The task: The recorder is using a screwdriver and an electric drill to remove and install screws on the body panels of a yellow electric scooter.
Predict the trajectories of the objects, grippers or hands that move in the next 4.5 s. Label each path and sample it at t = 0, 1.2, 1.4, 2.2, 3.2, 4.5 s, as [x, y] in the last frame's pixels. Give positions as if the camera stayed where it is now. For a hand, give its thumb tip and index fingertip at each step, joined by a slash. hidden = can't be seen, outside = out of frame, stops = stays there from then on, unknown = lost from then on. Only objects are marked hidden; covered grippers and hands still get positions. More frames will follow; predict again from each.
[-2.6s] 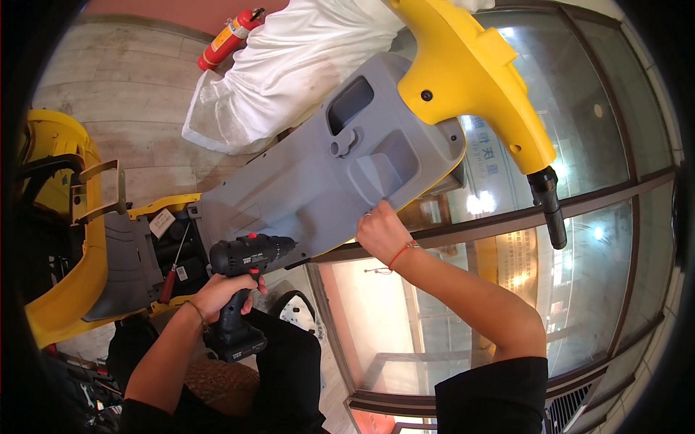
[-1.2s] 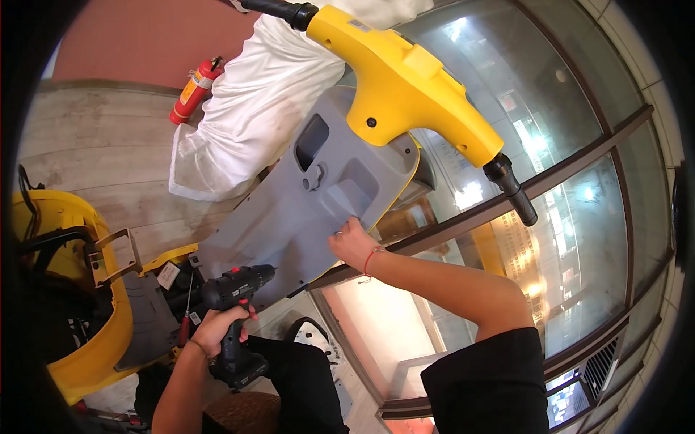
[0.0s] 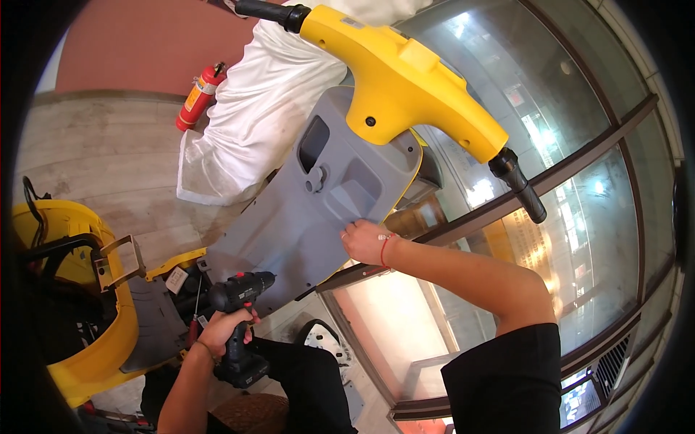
black cordless drill: [237, 296] [228, 293] [224, 304] [243, 344] outside [390, 211]
small dark screw: [350, 225] [365, 329] [343, 374] hidden hidden hidden
left hand: [249, 315]/[253, 314] [237, 311]/[242, 316] [227, 322]/[231, 321] [246, 362]/[243, 360] outside [404, 257]/[377, 239]
right hand: [355, 249]/[356, 244] [365, 332]/[366, 329] [346, 373]/[346, 372] [287, 400]/[287, 408] [323, 376]/[318, 377] [411, 173]/[414, 145]

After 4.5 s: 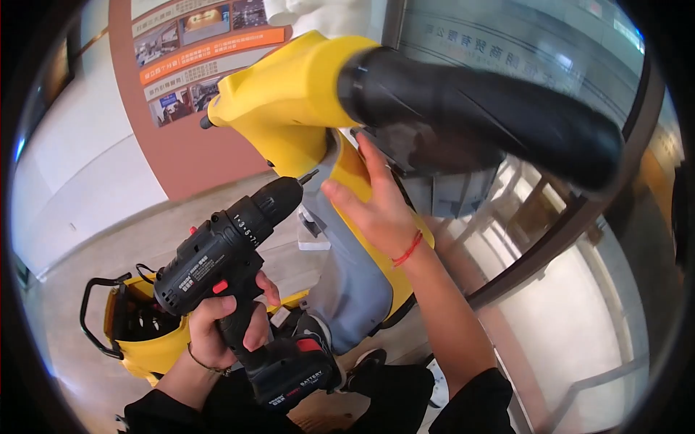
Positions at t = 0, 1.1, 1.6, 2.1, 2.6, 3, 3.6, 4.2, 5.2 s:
black cordless drill: [219, 256] [250, 205] [252, 203] [256, 203] [259, 202] [258, 206] [261, 215] [261, 217] [229, 259]
left hand: [223, 301]/[260, 282] [251, 226]/[280, 230] [256, 222]/[278, 227] [260, 229]/[269, 230] [262, 238]/[274, 228] [260, 238]/[278, 230] [265, 245]/[280, 237] [266, 250]/[285, 237] [235, 286]/[254, 273]
right hand: [333, 181]/[357, 135] [374, 142]/[366, 139] [368, 143]/[364, 141] [365, 158]/[366, 140] [360, 167]/[366, 140] [357, 159]/[365, 140] [369, 143]/[367, 144] [367, 140]/[366, 129] [355, 149]/[361, 152]

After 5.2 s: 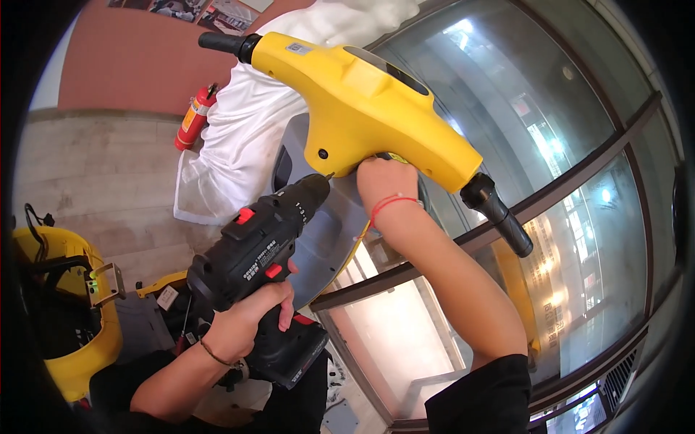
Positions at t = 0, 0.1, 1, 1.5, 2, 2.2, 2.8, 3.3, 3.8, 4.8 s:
black cordless drill: [254, 250] [252, 243] [223, 225] [208, 227] [209, 324] [199, 327] [229, 305] [242, 256] [197, 271] [228, 283]
left hand: [282, 285]/[292, 270] [279, 284]/[291, 267] [257, 268]/[270, 249] [229, 260]/[238, 241] [209, 339]/[210, 337] [200, 346]/[200, 343] [231, 325]/[230, 324] [268, 284]/[272, 273] [214, 289]/[223, 276] [226, 299]/[225, 278]
right hand: [372, 178]/[369, 179] [366, 179]/[366, 182] [363, 184]/[365, 183] [370, 331]/[367, 331] [315, 383]/[314, 385] [322, 384]/[321, 386] [326, 388]/[326, 390] [400, 295]/[402, 286] [385, 191]/[405, 162] [410, 189]/[407, 166]

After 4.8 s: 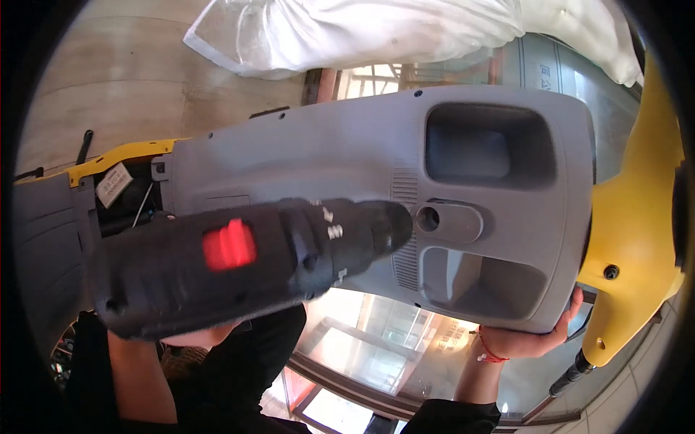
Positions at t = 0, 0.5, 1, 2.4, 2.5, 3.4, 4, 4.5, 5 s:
black cordless drill: [239, 266] [278, 255] [279, 238] [301, 293] [306, 292] [299, 289] [253, 236] [237, 197] [224, 195]
gray plastic bag hook: [451, 220] [451, 220] [451, 220] [451, 220] [451, 220] [451, 220] [451, 220] [451, 220] [404, 207]
left hand: [228, 301]/[236, 253] [233, 291]/[243, 232] [234, 284]/[267, 238] [282, 299]/[295, 264] [284, 300]/[293, 266] [286, 301]/[290, 268] [255, 288]/[273, 263] [248, 260]/[256, 232] [229, 263]/[242, 238]
right hand: [569, 318]/[577, 280] [575, 325]/[579, 283] [571, 324]/[578, 284] [573, 320]/[574, 282] [573, 318]/[574, 277] [567, 315]/[575, 280] [549, 299]/[557, 269] [534, 299]/[560, 283] [382, 205]/[350, 159]

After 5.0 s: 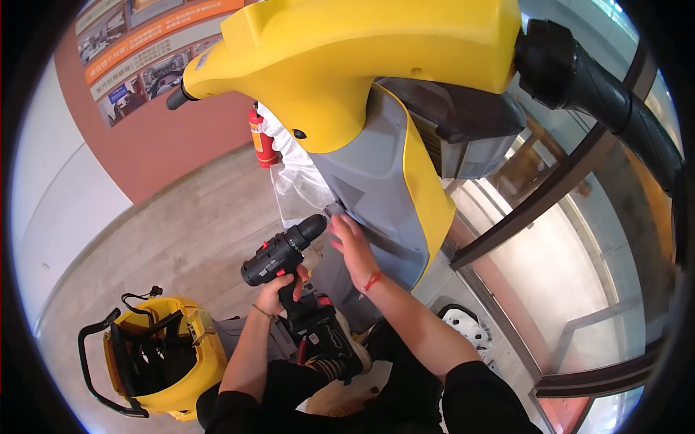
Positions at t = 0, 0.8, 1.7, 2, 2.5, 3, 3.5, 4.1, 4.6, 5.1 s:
black cordless drill: [277, 257] [268, 282] [249, 361] [271, 356] [313, 342] [309, 339] [320, 354] [255, 310] [234, 252] [248, 244]
gray plastic bag hook: [336, 210] [313, 231] [461, 375] [440, 373] [451, 362] [450, 350] hidden hidden hidden hidden
left hand: [291, 278]/[305, 272] [276, 301]/[295, 293] [250, 382]/[263, 374] [271, 382]/[280, 373] [317, 363]/[317, 365] [312, 359]/[314, 361] [320, 381]/[333, 379] [275, 342]/[299, 319] [262, 284]/[265, 257] [276, 276]/[276, 255]
right hand: [336, 218]/[338, 211] [331, 219]/[320, 216] [468, 372]/[462, 371] [446, 368]/[448, 366] [458, 357]/[453, 361] [450, 359]/[449, 361] [427, 372]/[422, 371] [459, 259]/[470, 220] [390, 128]/[388, 102] [396, 132]/[390, 114]

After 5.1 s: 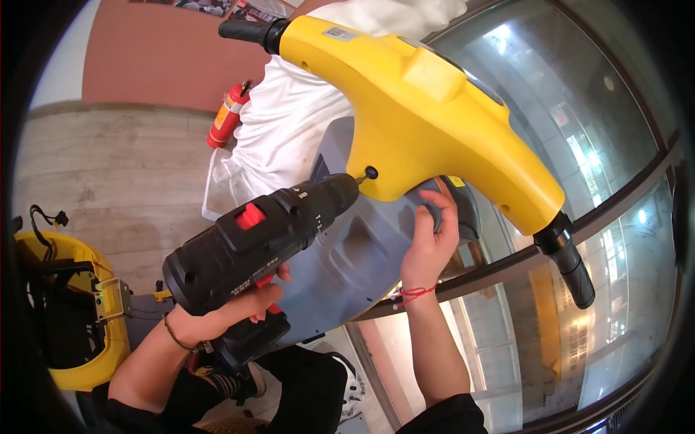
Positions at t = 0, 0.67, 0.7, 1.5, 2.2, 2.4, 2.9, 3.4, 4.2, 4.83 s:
black cordless drill: [250, 245] [254, 248] [252, 248] [257, 253] [250, 255] [246, 253] [247, 251] [237, 242] [226, 260] [202, 373]
black wide-head screw: [371, 173] [371, 173] [371, 173] [372, 172] [370, 175] [371, 175] [356, 174] [358, 177] [345, 187] [348, 293]
left hand: [274, 294]/[281, 271] [276, 290]/[284, 270] [277, 290]/[285, 271] [293, 298]/[313, 285] [283, 299]/[303, 293] [282, 294]/[298, 285] [287, 299]/[296, 289] [264, 284]/[294, 289] [247, 302]/[283, 300] [212, 407]/[245, 390]
right hand: [420, 211]/[423, 195] [420, 210]/[423, 196] [420, 209]/[423, 195] [417, 210]/[425, 192] [416, 210]/[433, 190] [415, 213]/[440, 193] [353, 203]/[366, 170] [353, 192]/[364, 167] [346, 195]/[349, 182] [345, 304]/[349, 299]

